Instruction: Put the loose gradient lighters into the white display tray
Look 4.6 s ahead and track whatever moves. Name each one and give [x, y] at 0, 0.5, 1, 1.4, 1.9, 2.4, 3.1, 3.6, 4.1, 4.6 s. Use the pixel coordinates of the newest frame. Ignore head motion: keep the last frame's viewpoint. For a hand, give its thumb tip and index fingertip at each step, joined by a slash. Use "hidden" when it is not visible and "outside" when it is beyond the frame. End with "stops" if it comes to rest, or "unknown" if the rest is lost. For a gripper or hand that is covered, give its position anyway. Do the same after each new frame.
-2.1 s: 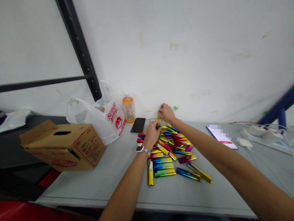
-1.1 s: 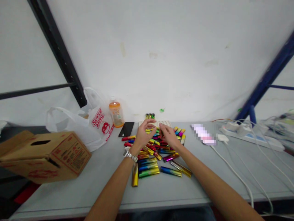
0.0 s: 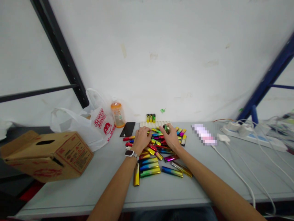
green-gold gradient lighter: [167, 129] [161, 122] [151, 118] stops
blue-gold gradient lighter: hidden hidden hidden hidden hidden [155, 130] [169, 129] [168, 131] [166, 129] [154, 121]
left hand: [150, 132]/[151, 132] [148, 134]/[150, 133] [147, 135]/[150, 134] [145, 136]/[150, 133] [147, 136]/[150, 132] [146, 134]/[149, 132] [151, 134]/[152, 133] [152, 135]/[152, 133] [151, 135]/[152, 134] [148, 134]/[151, 133]
right hand: [160, 127]/[164, 130] [156, 122]/[155, 118] [151, 117]/[148, 118] [149, 117]/[148, 118] [153, 124]/[150, 120] [154, 132]/[155, 130] [165, 127]/[167, 134] [162, 129]/[166, 136] [161, 128]/[165, 127] [151, 122]/[150, 119]

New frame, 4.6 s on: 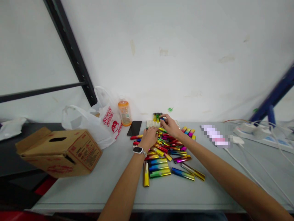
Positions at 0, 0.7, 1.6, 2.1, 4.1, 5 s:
blue-gold gradient lighter: [163, 120] [150, 117] stops
left hand: [157, 133]/[159, 132] [156, 133]/[158, 133] [150, 132]/[153, 130] [157, 134]/[155, 132] [160, 137]/[161, 137] [159, 137]/[159, 137]
right hand: [160, 121]/[159, 117] [150, 116]/[149, 114] [151, 115]/[152, 115] [160, 120]/[159, 116] unknown

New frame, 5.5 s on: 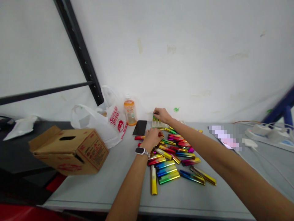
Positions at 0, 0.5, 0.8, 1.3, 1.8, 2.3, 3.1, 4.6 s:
magenta-gold gradient lighter: hidden hidden [161, 132] [172, 124] [185, 130] [188, 130] [185, 128] [159, 118]
left hand: [162, 138]/[163, 137] [162, 137]/[163, 135] [164, 135]/[164, 134] [172, 123]/[169, 122] [176, 131]/[173, 135] [175, 132]/[173, 136] [173, 140]/[173, 137] [165, 140]/[164, 138]
right hand: [155, 115]/[154, 115] [153, 115]/[153, 115] [155, 117]/[154, 110] [176, 125]/[175, 128] [185, 123]/[183, 127] [183, 127]/[185, 134] [180, 126]/[179, 127] [161, 119]/[158, 118]

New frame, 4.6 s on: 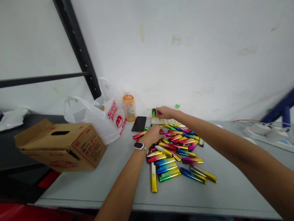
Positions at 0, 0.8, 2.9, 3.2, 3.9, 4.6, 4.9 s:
magenta-gold gradient lighter: hidden hidden [188, 128] [181, 125] [169, 120] [157, 115] [158, 114]
left hand: [165, 137]/[165, 135] [165, 136]/[165, 135] [168, 129]/[167, 126] [166, 130]/[165, 126] [161, 133]/[164, 131] stops
right hand: [161, 116]/[158, 114] [158, 120]/[155, 110] [190, 119]/[185, 132] unknown

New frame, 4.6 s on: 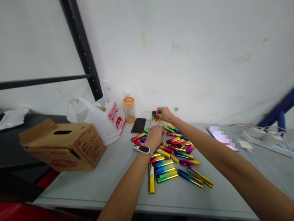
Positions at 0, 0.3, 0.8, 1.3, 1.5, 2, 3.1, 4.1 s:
green-gold gradient lighter: hidden hidden [165, 126] [174, 128] [180, 128] hidden [179, 122] [154, 117]
red-gold gradient lighter: hidden hidden hidden hidden hidden hidden [159, 138] [156, 131]
left hand: [161, 135]/[163, 134] [162, 136]/[164, 134] [169, 128]/[170, 126] [176, 132]/[170, 132] [178, 134]/[172, 137] [172, 134]/[169, 138] [161, 143]/[165, 140] [164, 132]/[162, 133]
right hand: [158, 115]/[156, 115] [156, 113]/[157, 114] [171, 117]/[169, 117] [179, 126]/[179, 127] [183, 122]/[183, 124] unknown

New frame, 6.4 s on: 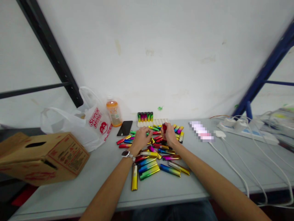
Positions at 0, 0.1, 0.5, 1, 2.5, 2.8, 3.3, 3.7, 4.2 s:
red-gold gradient lighter: hidden [165, 128] [161, 125] [153, 116] stops
blue-gold gradient lighter: hidden hidden hidden hidden [158, 126] [153, 128] [156, 127] [163, 128] [165, 128]
left hand: [152, 131]/[152, 134] [153, 132]/[152, 134] [154, 137]/[153, 137] [149, 135]/[149, 134] [149, 133]/[150, 132] [149, 131]/[151, 124] [156, 131]/[155, 133] [150, 135]/[152, 135] [152, 136]/[150, 133]

